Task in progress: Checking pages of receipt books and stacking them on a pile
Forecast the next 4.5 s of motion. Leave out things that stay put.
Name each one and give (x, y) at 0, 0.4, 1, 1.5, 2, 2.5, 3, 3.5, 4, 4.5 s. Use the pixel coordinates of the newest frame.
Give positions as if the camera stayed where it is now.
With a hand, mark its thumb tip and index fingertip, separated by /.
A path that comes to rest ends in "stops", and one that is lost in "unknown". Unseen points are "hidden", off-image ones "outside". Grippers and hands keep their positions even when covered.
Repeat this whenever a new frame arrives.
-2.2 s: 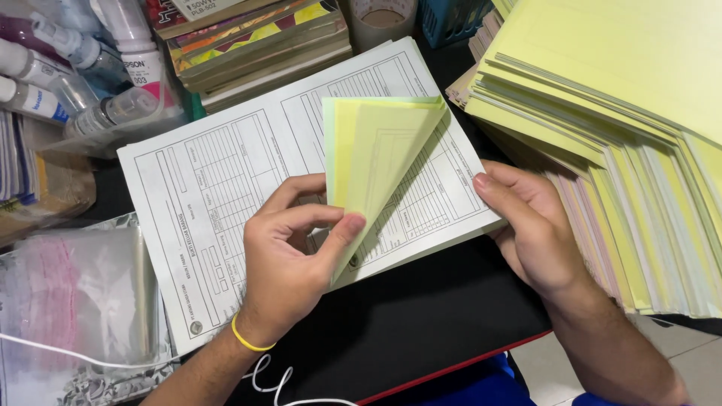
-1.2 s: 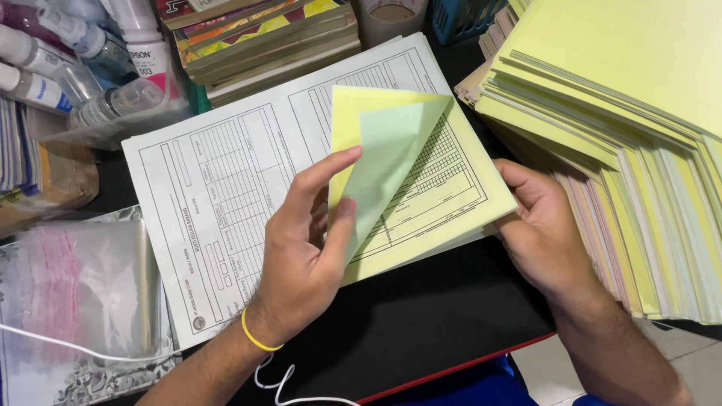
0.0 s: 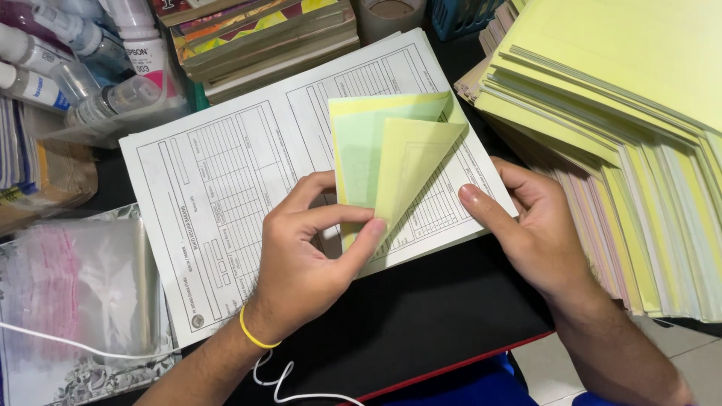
left hand: (382, 225)/(377, 219) (373, 212)/(348, 167) (391, 222)/(388, 220) (382, 219)/(378, 198) (389, 237)/(381, 189) (420, 259)/(394, 201) (418, 253)/(393, 182) (365, 224)/(348, 148) (363, 223)/(342, 159) (389, 243)/(392, 189)
right hand: (464, 192)/(450, 174) (469, 193)/(453, 173) (454, 194)/(448, 176) (466, 191)/(449, 191) (475, 188)/(452, 192) (491, 180)/(453, 186) (461, 201)/(489, 132) (488, 195)/(477, 147) (481, 192)/(490, 139) (474, 186)/(493, 139)

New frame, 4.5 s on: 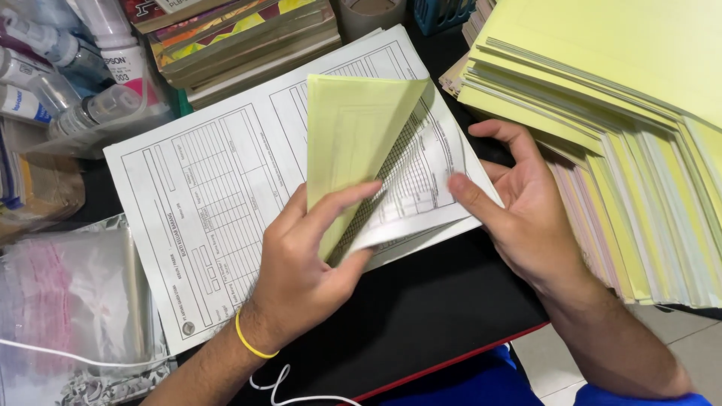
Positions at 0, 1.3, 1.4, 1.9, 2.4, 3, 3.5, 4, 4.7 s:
left hand: (371, 242)/(370, 188) (364, 223)/(366, 169) (394, 252)/(369, 168) (349, 205)/(348, 207) (346, 207)/(337, 200) (337, 200)/(296, 171) (343, 220)/(318, 156) (346, 216)/(325, 162) (350, 206)/(346, 210)
right hand: (454, 182)/(472, 134) (442, 199)/(470, 140) (439, 200)/(468, 138) (457, 178)/(448, 182) (452, 179)/(456, 198) (452, 188)/(446, 189) (462, 180)/(446, 183) (470, 195)/(447, 167) (471, 178)/(448, 158)

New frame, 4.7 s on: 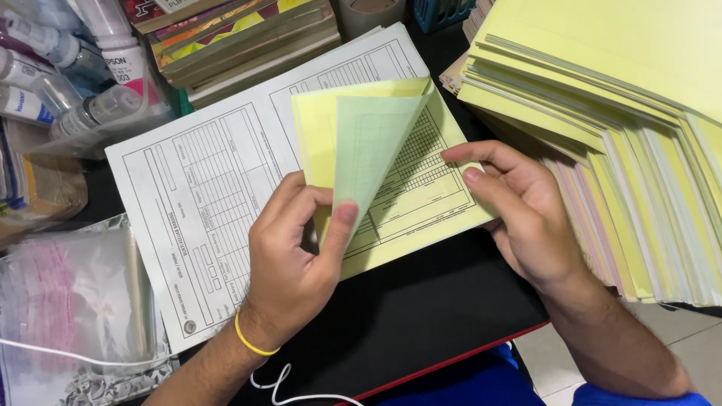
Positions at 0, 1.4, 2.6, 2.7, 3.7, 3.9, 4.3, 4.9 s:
left hand: (347, 205)/(344, 209) (351, 241)/(343, 165) (345, 208)/(352, 212) (348, 210)/(352, 208) (390, 245)/(368, 181) (383, 235)/(366, 184) (339, 197)/(325, 186) (356, 213)/(353, 188)
right hand: (469, 177)/(447, 157) (471, 180)/(455, 190) (450, 184)/(439, 177) (450, 183)/(437, 178) (451, 184)/(431, 173) (447, 184)/(434, 167) (447, 182)/(433, 172) (466, 171)/(452, 196)

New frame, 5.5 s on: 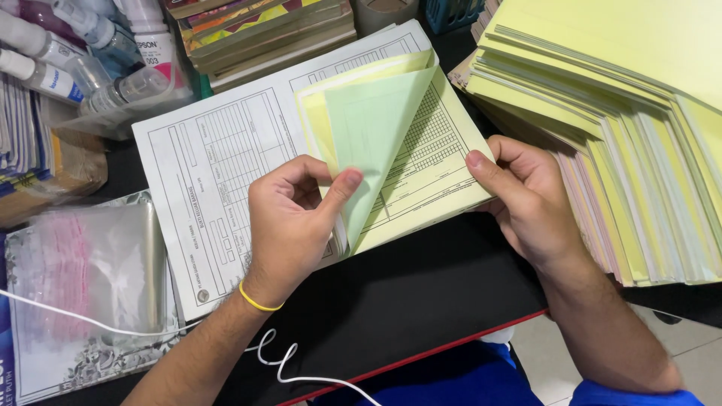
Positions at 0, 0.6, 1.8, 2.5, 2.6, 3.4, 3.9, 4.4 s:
receipt book with white, yellow and green pages: (317, 164) (317, 162) (323, 211) (412, 265) (408, 317) (396, 284) (387, 245) outside
left hand: (356, 174)/(341, 191) (359, 176)/(338, 196) (399, 266)/(409, 225) (319, 347)/(200, 328) (280, 343)/(172, 317) (258, 387)/(202, 372) outside outside
right hand: (471, 157)/(484, 186) (468, 161)/(476, 183) (547, 213)/(502, 202) (530, 255)/(530, 226) (534, 260)/(537, 234) (556, 279)/(579, 249) (543, 269)/(553, 244) (547, 333)/(585, 281)

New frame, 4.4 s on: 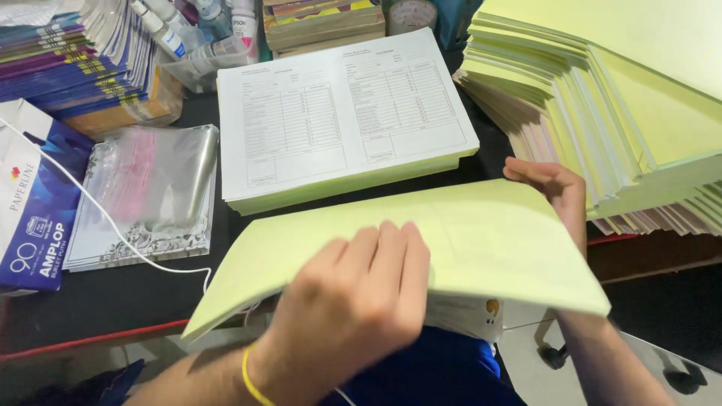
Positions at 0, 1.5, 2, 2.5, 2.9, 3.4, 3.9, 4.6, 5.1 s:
receipt book with white, yellow and green pages: (400, 248) (546, 222) (553, 121) (491, 51) (486, 90) (480, 59) (497, 76) (511, 74) (526, 76)
left hand: (402, 237)/(402, 241) (489, 171)/(480, 144) (461, 80)/(441, 43) outside outside (374, 62)/outside (389, 92)/(363, 80) (427, 105)/(381, 57) (433, 115)/(414, 92)
right hand: (503, 213)/(534, 172) (636, 158)/(582, 99) outside (643, 235)/(594, 260) (493, 394)/(446, 352) (544, 201)/(596, 149) (550, 162)/(586, 142) (562, 148)/(591, 120) (573, 150)/(592, 110)

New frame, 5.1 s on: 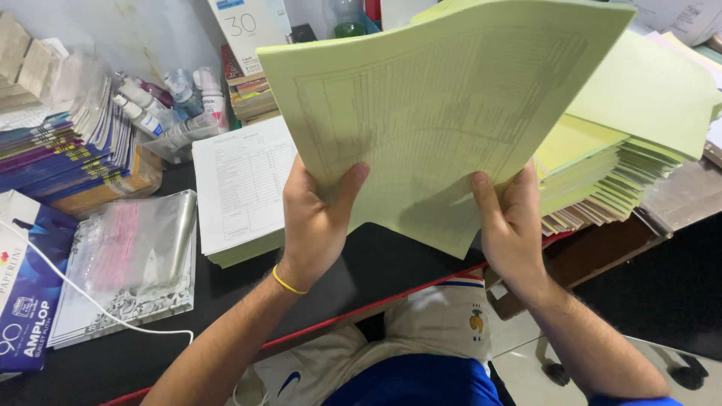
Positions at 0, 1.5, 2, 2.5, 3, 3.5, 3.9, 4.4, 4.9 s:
receipt book with white, yellow and green pages: (429, 126) (520, 121) (658, 68) (646, 48) (602, 61) (565, 89) (571, 69) (561, 76) (564, 68)
left hand: (362, 165)/(345, 150) (344, 160)/(303, 133) (462, 60)/(466, 38) outside outside outside outside outside outside

